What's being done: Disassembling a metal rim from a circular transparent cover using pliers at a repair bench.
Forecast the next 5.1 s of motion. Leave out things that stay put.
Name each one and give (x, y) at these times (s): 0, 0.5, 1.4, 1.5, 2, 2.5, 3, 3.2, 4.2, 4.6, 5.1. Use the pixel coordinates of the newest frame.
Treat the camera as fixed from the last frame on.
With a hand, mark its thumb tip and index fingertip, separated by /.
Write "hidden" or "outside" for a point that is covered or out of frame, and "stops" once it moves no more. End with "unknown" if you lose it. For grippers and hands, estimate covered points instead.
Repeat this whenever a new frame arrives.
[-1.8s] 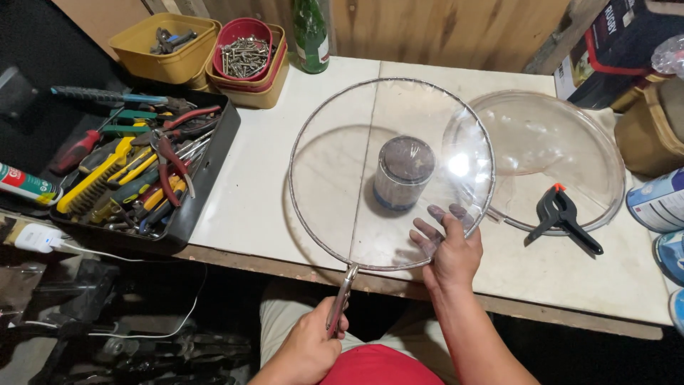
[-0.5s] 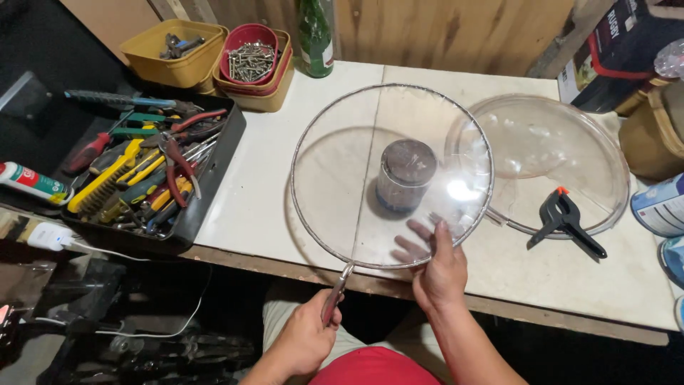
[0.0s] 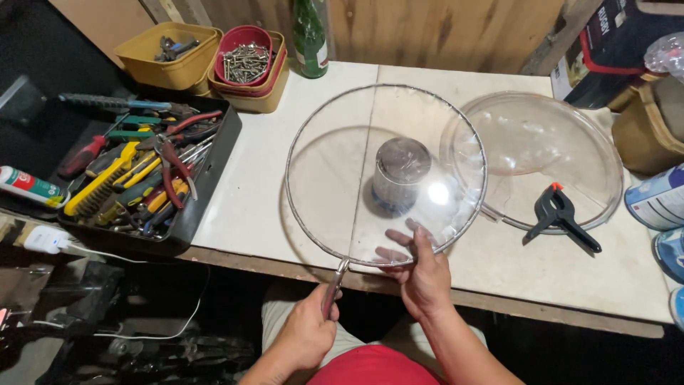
left hand: (330, 315)/(340, 297) (322, 323)/(337, 295) (321, 318)/(334, 305) (320, 317)/(333, 301) (327, 314)/(339, 299) (322, 315)/(335, 299) (323, 314)/(333, 305) (323, 312)/(332, 303) (321, 312)/(335, 294) (327, 301)/(330, 294) (330, 301)/(338, 294)
right hand: (420, 230)/(408, 223) (420, 232)/(407, 223) (408, 235)/(396, 226) (407, 236)/(395, 226) (402, 239)/(390, 228) (416, 239)/(407, 227) (413, 241)/(404, 228) (411, 242)/(404, 229) (409, 243)/(401, 229) (406, 245)/(400, 231) (403, 247)/(397, 232)

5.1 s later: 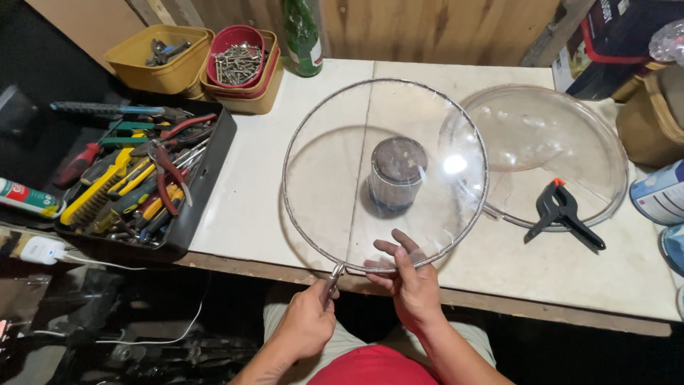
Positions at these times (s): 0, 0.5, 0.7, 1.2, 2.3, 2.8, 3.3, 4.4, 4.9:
silver locking pliers: (328, 293) (335, 296) (326, 291) (328, 289) (337, 294) (336, 294) (336, 294) (317, 334) (324, 333)
left hand: (328, 304)/(336, 297) (337, 308)/(344, 300) (322, 303)/(332, 297) (324, 308)/(331, 303) (342, 305)/(340, 300) (340, 305)/(343, 302) (338, 307)/(342, 300) (329, 335)/(333, 325) (324, 384)/(341, 346)
right hand: (400, 249)/(394, 233) (395, 251)/(391, 234) (413, 248)/(395, 234) (419, 240)/(408, 229) (411, 247)/(402, 233) (410, 247)/(400, 233) (406, 247)/(398, 233) (428, 232)/(400, 233) (417, 238)/(392, 238)

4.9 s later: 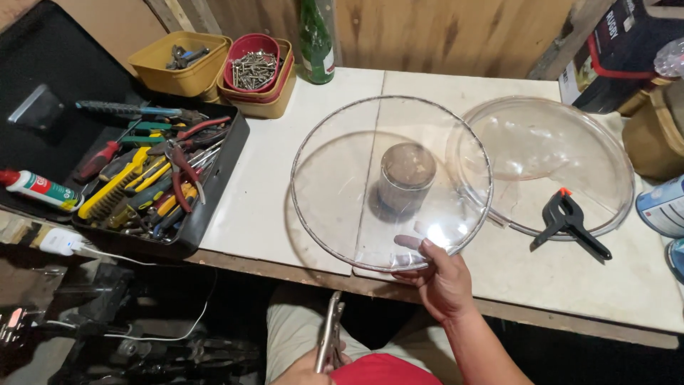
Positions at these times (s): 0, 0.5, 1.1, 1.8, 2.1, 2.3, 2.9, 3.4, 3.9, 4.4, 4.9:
silver locking pliers: (329, 335) (336, 311) (341, 311) (342, 312) (341, 312) (343, 313) (346, 314) (346, 313) stops
left hand: outside/(346, 348) (326, 362)/(349, 316) (330, 359)/(354, 313) (335, 356)/(353, 321) (332, 360)/(354, 315) (334, 361)/(354, 319) (338, 362)/(357, 318) (340, 359)/(358, 316) (336, 352)/(353, 318) (337, 355)/(358, 314) (335, 348)/(354, 320)
right hand: (425, 241)/(400, 241) (423, 241)/(406, 239) (427, 240)/(415, 236) (423, 241)/(415, 229) (422, 242)/(416, 227) (420, 243)/(414, 229) (412, 248)/(409, 231) (405, 249)/(403, 232) (403, 250)/(401, 233) stops

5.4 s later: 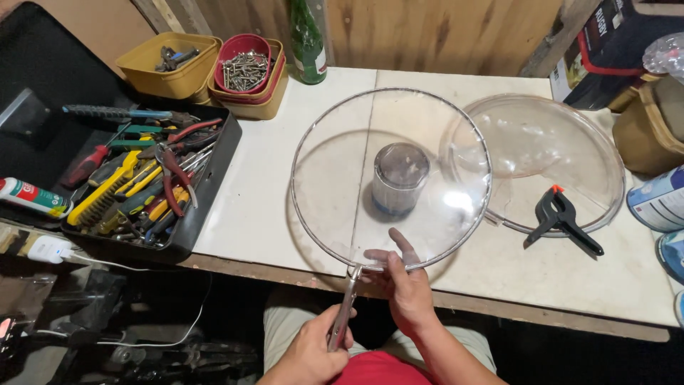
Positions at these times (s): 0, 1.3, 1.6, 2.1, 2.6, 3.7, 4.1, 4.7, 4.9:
right hand: (391, 253)/(390, 232) (417, 242)/(415, 225) (415, 243)/(414, 225) (406, 254)/(394, 237) (386, 261)/(387, 239) (403, 254)/(401, 234) (398, 255)/(396, 235) stops

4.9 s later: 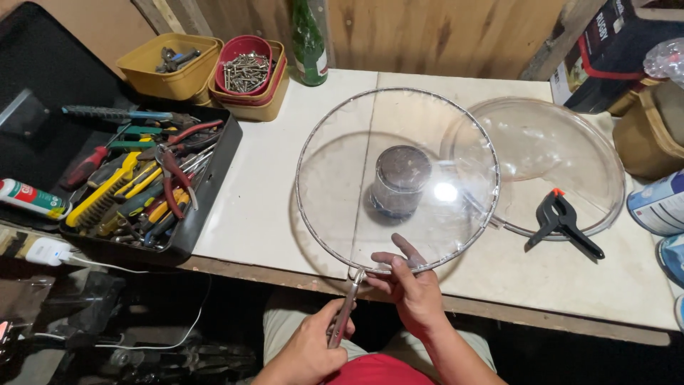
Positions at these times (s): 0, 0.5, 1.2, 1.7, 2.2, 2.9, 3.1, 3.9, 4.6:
left hand: (336, 352)/(355, 310) (338, 346)/(354, 311) (329, 344)/(346, 320) (331, 337)/(349, 299) (334, 339)/(351, 304) (332, 339)/(352, 309) (333, 338)/(351, 310) (334, 327)/(347, 302) (331, 338)/(350, 305)
right hand: (395, 259)/(394, 238) (389, 261)/(390, 239) (394, 262)/(384, 247) (381, 267)/(380, 247) (374, 270)/(376, 250) (388, 266)/(382, 250) (385, 269)/(378, 252) (389, 272)/(376, 257) (375, 274)/(367, 267)

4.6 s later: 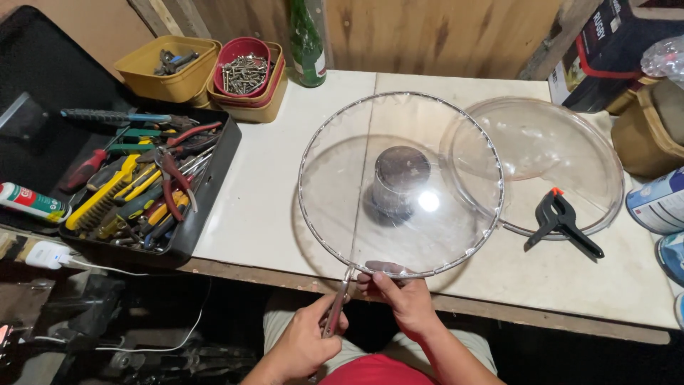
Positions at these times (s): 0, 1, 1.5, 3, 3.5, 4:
silver locking pliers: (338, 305) (339, 305) (344, 306) (352, 309) (306, 316) (280, 234)
left hand: (331, 339)/(350, 306) (338, 330)/(350, 312) (337, 341)/(357, 312) (349, 333)/(361, 319) (319, 325)/(325, 310) (303, 243)/(288, 216)
right hand: (375, 275)/(367, 267) (388, 273)/(376, 258) (409, 267)/(394, 254) (385, 275)/(374, 258) (391, 271)/(378, 257) (401, 268)/(394, 254)

